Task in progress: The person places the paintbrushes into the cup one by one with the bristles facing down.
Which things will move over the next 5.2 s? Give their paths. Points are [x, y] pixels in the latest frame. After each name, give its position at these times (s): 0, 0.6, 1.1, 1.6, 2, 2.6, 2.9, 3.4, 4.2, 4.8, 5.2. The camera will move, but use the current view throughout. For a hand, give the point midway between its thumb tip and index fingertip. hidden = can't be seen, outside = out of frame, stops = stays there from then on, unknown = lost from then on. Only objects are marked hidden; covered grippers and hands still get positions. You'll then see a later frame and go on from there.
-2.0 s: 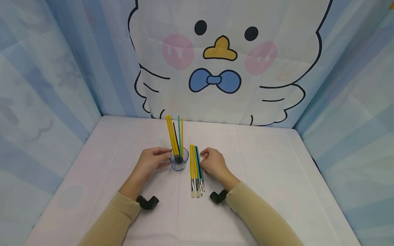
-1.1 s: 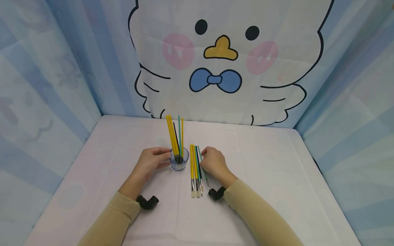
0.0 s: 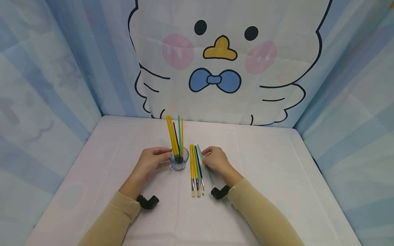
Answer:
thin teal paintbrush: [206, 167] [206, 164] [204, 158] [202, 152] [200, 144] [198, 135] [192, 137] [189, 141] [185, 142] stops
right hand: [204, 157] [204, 154] [204, 147] [204, 141] [203, 135] [201, 129] [195, 130] [191, 134] [191, 137] [195, 139] [198, 142]

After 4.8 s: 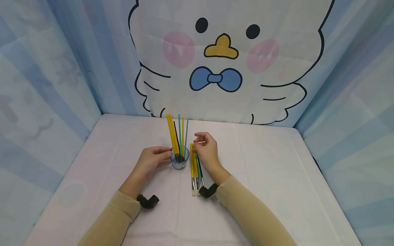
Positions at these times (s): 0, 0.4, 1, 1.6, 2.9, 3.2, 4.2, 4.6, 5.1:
right hand: [195, 139] [199, 141] [201, 144] [200, 151] [201, 156] stops

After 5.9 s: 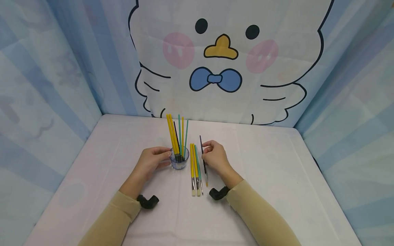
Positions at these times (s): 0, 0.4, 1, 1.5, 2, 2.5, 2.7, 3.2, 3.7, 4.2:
thin black paintbrush: [204, 161] [203, 154] [200, 141] [197, 136] [190, 142] stops
right hand: [203, 150] [204, 144] [204, 134] [201, 130] [194, 135] [192, 136] [192, 137] [194, 138] [198, 140] [200, 143]

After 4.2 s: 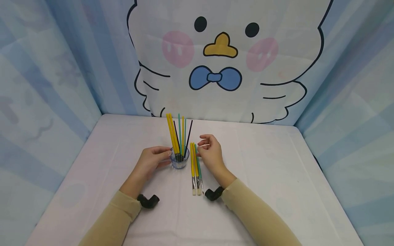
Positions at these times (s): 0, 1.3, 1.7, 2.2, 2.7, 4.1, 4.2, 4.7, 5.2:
teal paintbrush: [199, 169] [199, 169] [199, 169] [199, 169] [199, 169] [202, 165] [202, 163] [199, 153] [198, 142]
right hand: [200, 142] [200, 152] [200, 154] [199, 156] [200, 156] [200, 152] [201, 150] [202, 140] [204, 131]

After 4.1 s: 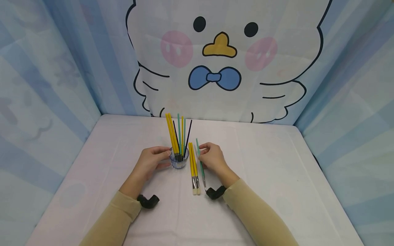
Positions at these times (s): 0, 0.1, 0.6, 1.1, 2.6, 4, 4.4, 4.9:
teal paintbrush: [201, 165] [201, 163] [199, 153] [197, 142] [190, 140] stops
right hand: [200, 152] [201, 150] [202, 141] [203, 131] [194, 135] [197, 150] [196, 154] [196, 155]

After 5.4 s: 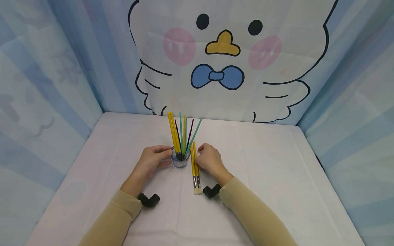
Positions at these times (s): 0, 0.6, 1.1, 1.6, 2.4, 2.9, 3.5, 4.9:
yellow flat paintbrush: [197, 167] [200, 170] [200, 166] [200, 158] [203, 140] [199, 139] [194, 143] [193, 143]
right hand: [199, 156] [199, 157] [200, 153] [203, 144] [212, 130] [206, 131] [200, 135] [195, 152]

